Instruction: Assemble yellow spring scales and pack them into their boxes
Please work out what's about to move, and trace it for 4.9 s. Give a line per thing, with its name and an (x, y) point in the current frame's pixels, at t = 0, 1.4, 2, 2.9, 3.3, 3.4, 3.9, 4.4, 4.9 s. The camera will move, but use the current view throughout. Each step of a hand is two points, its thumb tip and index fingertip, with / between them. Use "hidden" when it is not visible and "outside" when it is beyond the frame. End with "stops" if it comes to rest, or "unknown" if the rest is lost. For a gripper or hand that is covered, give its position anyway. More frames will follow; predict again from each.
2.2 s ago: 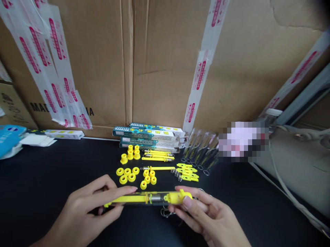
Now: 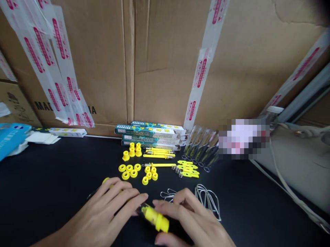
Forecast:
yellow spring scale with clear tube: (133, 204) (121, 195) (118, 194) (117, 208) (117, 209) (118, 210) (115, 211) (117, 218) (118, 220)
U-shaped metal wire handle: (208, 199) (210, 200) (213, 202) (161, 209) (160, 214) (161, 214) (160, 217) (158, 222) (158, 219)
left hand: (135, 204)/(146, 198) (138, 206)/(140, 191) (137, 207)/(139, 192) (140, 208)/(142, 199) (145, 214)/(143, 207) (147, 215)/(145, 208) (148, 215)/(140, 214) (150, 216)/(144, 216) (146, 211)/(144, 224)
right hand: (156, 246)/(152, 211) (208, 185)/(207, 194) (208, 188)/(212, 200) (160, 199)/(163, 207) (162, 205)/(163, 215) (164, 205)/(163, 214) (159, 216)/(159, 224) (153, 214)/(163, 245) (159, 206)/(164, 238)

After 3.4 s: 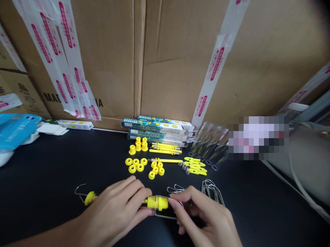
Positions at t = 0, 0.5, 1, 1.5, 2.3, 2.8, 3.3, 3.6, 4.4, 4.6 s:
yellow spring scale with clear tube: (126, 201) (124, 202) (125, 209) (127, 211) (127, 212) (127, 214) (125, 216) (123, 218) (126, 212) (129, 206)
U-shaped metal wire handle: (169, 208) (168, 211) (166, 216) (167, 214) (163, 225) (166, 221) (169, 216) (170, 214) hidden hidden
left hand: (158, 209)/(152, 201) (158, 209)/(147, 206) (159, 210)/(152, 209) (155, 205)/(152, 217) (153, 205)/(153, 210) (156, 210)/(153, 218) (151, 217)/(156, 219) (154, 225)/(158, 224) (149, 219)/(160, 206) (153, 215)/(157, 203)
right hand: (172, 200)/(170, 208) (166, 209)/(167, 217) (162, 208)/(171, 238) (168, 201)/(171, 231) (167, 224)/(167, 231) unknown

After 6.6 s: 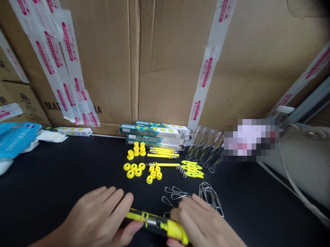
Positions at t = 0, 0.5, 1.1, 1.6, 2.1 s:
yellow spring scale with clear tube: (140, 218) (154, 197) (162, 185) (176, 174) (161, 186)
U-shaped metal wire handle: hidden (197, 193) (199, 185) (214, 174) (202, 184)
left hand: (139, 214)/(133, 204) (138, 206)/(133, 195) (119, 177)/(131, 175) (114, 168)/(119, 174) (122, 183)/(128, 174)
right hand: (172, 234)/(173, 224) (179, 207)/(179, 192) (185, 190)/(183, 182) (199, 175)/(193, 169) (188, 184)/(186, 176)

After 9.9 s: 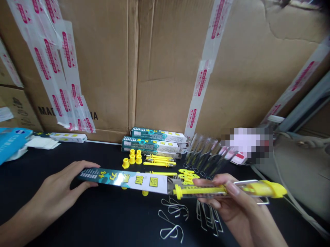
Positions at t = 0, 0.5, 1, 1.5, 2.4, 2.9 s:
yellow spring scale with clear tube: (229, 190) (233, 195) (232, 193) (230, 192) (234, 188) (239, 195)
U-shaped metal wire handle: (251, 192) (252, 187) (254, 188) (251, 189) (258, 191) (263, 203)
long teal and white box: (125, 180) (125, 185) (124, 186) (129, 192) (131, 184) (132, 184)
left hand: (93, 178)/(97, 168) (91, 177)/(97, 167) (88, 178)/(95, 168) (91, 182)/(98, 171) (96, 184)/(100, 175) (98, 184)/(101, 175)
right hand: (222, 178)/(215, 183) (232, 180)/(225, 187) (233, 179)/(226, 187) (229, 177)/(221, 184) (231, 177)/(224, 180) (228, 183)/(220, 185)

